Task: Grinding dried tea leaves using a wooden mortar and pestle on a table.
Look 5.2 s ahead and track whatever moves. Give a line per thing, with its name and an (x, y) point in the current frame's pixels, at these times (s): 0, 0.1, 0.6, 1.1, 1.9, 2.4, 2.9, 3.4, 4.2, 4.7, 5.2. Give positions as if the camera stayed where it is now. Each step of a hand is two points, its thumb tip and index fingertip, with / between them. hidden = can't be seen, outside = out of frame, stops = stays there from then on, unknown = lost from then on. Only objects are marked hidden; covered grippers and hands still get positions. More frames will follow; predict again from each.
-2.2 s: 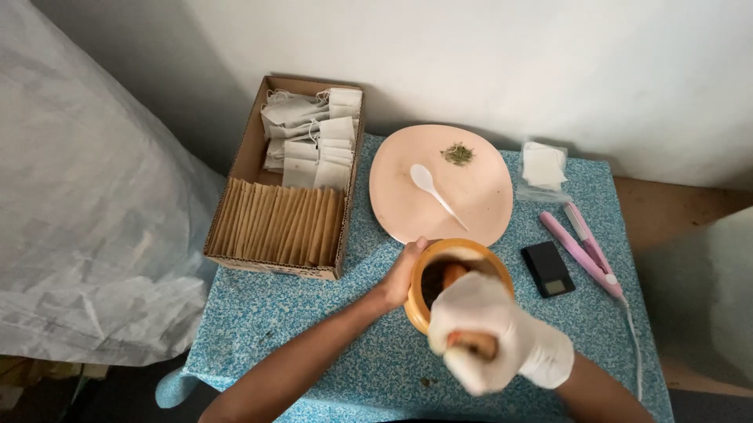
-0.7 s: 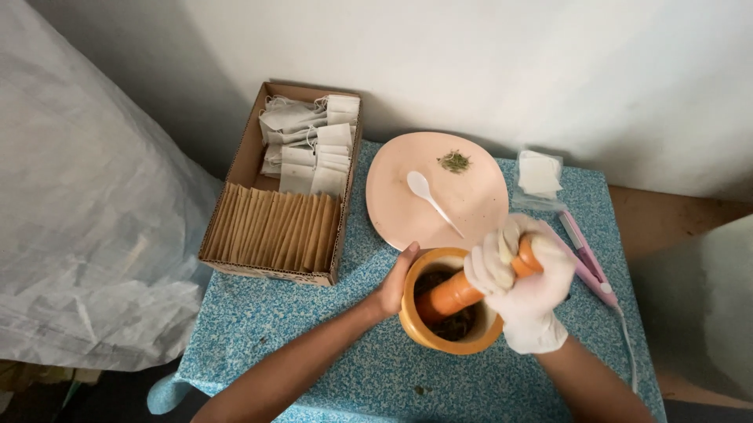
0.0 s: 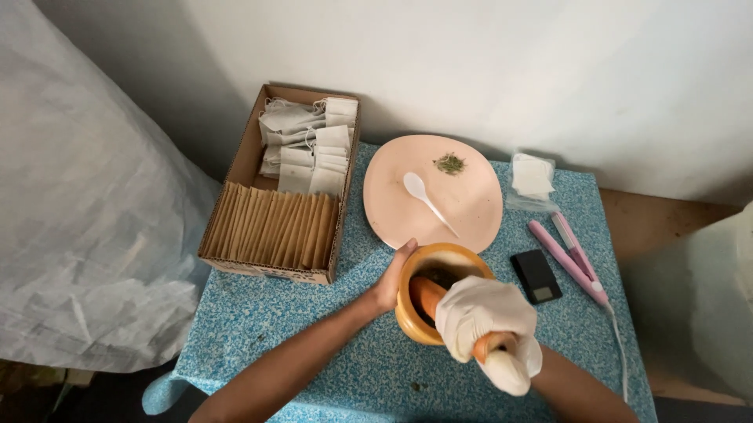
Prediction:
orange wooden pestle: (456, 315) (460, 316) (468, 299) (477, 262) (474, 267) (470, 290) (475, 297) (466, 308) (469, 307) (464, 305) (468, 299)
left hand: (416, 237)/(448, 264) (417, 237)/(450, 266) (423, 236)/(461, 249) (416, 239)/(459, 250) (413, 236)/(458, 250) (415, 236)/(457, 247) (419, 236)/(461, 249) (417, 240)/(460, 260) (419, 242)/(451, 273) (421, 241)/(445, 275) (420, 240)/(448, 268)
right hand: (504, 372)/(470, 360) (476, 338)/(475, 353) (455, 297)/(459, 322) (514, 190)/(487, 217) (506, 194)/(482, 221) (504, 252)/(477, 280) (511, 257)/(487, 288) (493, 284)/(489, 312) (482, 292)/(482, 314) (491, 286)/(485, 318) (493, 287)/(492, 308)

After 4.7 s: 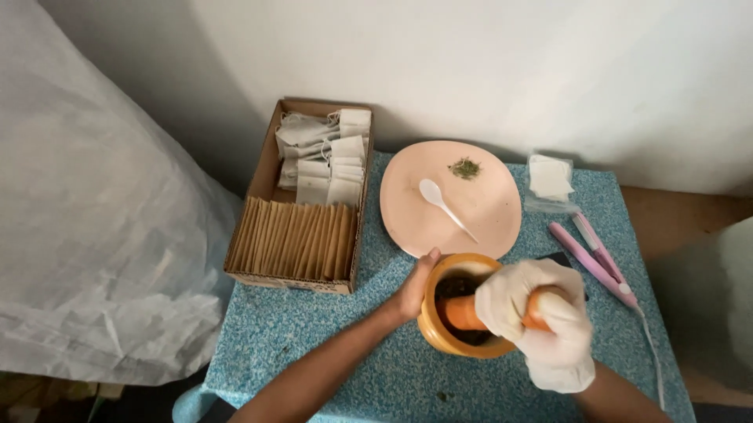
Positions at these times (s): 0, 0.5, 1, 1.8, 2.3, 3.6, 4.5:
orange wooden pestle: (492, 311) (495, 305) (502, 301) (509, 309) (508, 313) (508, 314) (497, 312)
left hand: (439, 247)/(465, 280) (439, 246)/(468, 274) (442, 246)/(483, 260) (439, 248)/(483, 265) (437, 249)/(473, 276) (441, 247)/(475, 272) (442, 247)/(480, 266)
right hand: (518, 292)/(514, 324) (520, 292)/(520, 313) (526, 304)/(504, 319) (502, 312)/(502, 340) (491, 311)/(496, 338) (528, 295)/(530, 315) (513, 298)/(515, 318)

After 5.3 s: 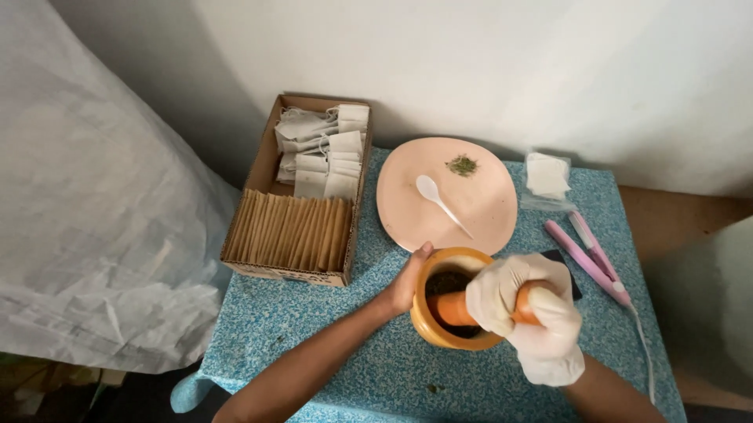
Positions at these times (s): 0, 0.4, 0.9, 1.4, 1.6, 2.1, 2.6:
left hand: (437, 240)/(477, 257) (433, 242)/(459, 279) (433, 243)/(464, 268) (431, 242)/(467, 263) (432, 242)/(470, 261) (430, 244)/(464, 266) (430, 242)/(465, 269)
right hand: (507, 299)/(505, 321) (502, 298)/(504, 318) (494, 303)/(503, 330) (519, 312)/(511, 337) (510, 301)/(512, 335) (508, 307)/(489, 333) (479, 314)/(482, 338)

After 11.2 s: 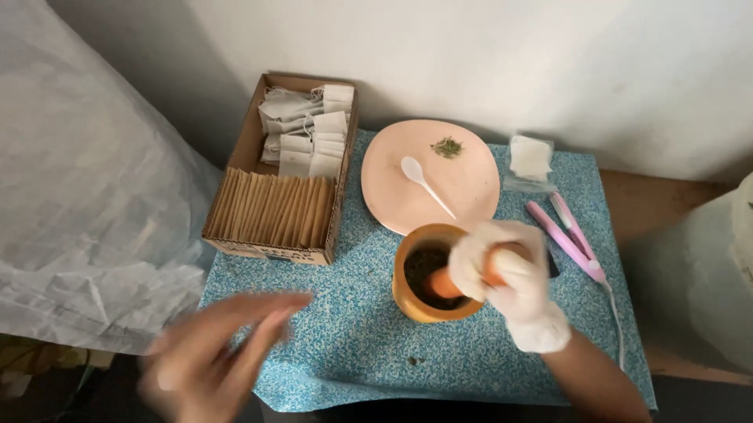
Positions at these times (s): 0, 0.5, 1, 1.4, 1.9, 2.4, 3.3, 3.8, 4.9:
orange wooden pestle: (471, 274) (477, 262) (454, 250) (461, 263) (450, 266) (457, 275) (469, 275) (476, 269) (472, 261)
left hand: (284, 318)/(295, 296) (411, 198)/(414, 217) (423, 223)/(426, 228) (386, 238)/(439, 231) (394, 317)/(434, 215) (408, 319)/(443, 225) (409, 320)/(438, 226) (412, 319)/(440, 226) (416, 322)/(440, 233)
right hand: (468, 250)/(472, 282) (508, 241)/(499, 270) (473, 238)/(453, 252) (484, 241)/(492, 285) (456, 251)/(480, 301) (461, 272)/(478, 317) (491, 278)/(506, 328) (491, 249)/(502, 304) (502, 244)/(496, 269)

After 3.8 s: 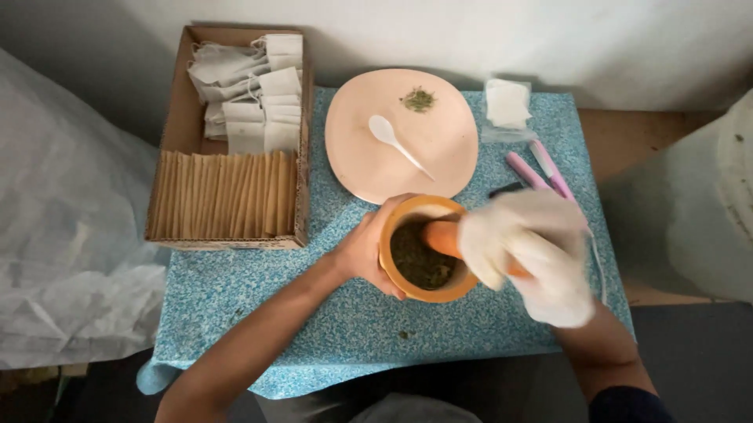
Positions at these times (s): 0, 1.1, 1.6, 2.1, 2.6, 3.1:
orange wooden pestle: (473, 247) (464, 232) (452, 245) (443, 244) (453, 248) (446, 250)
right hand: (491, 225)/(504, 282) (496, 211)/(491, 239) (473, 231)/(478, 268) (505, 213)/(495, 281) (469, 238)/(462, 294) (477, 247)/(463, 296)

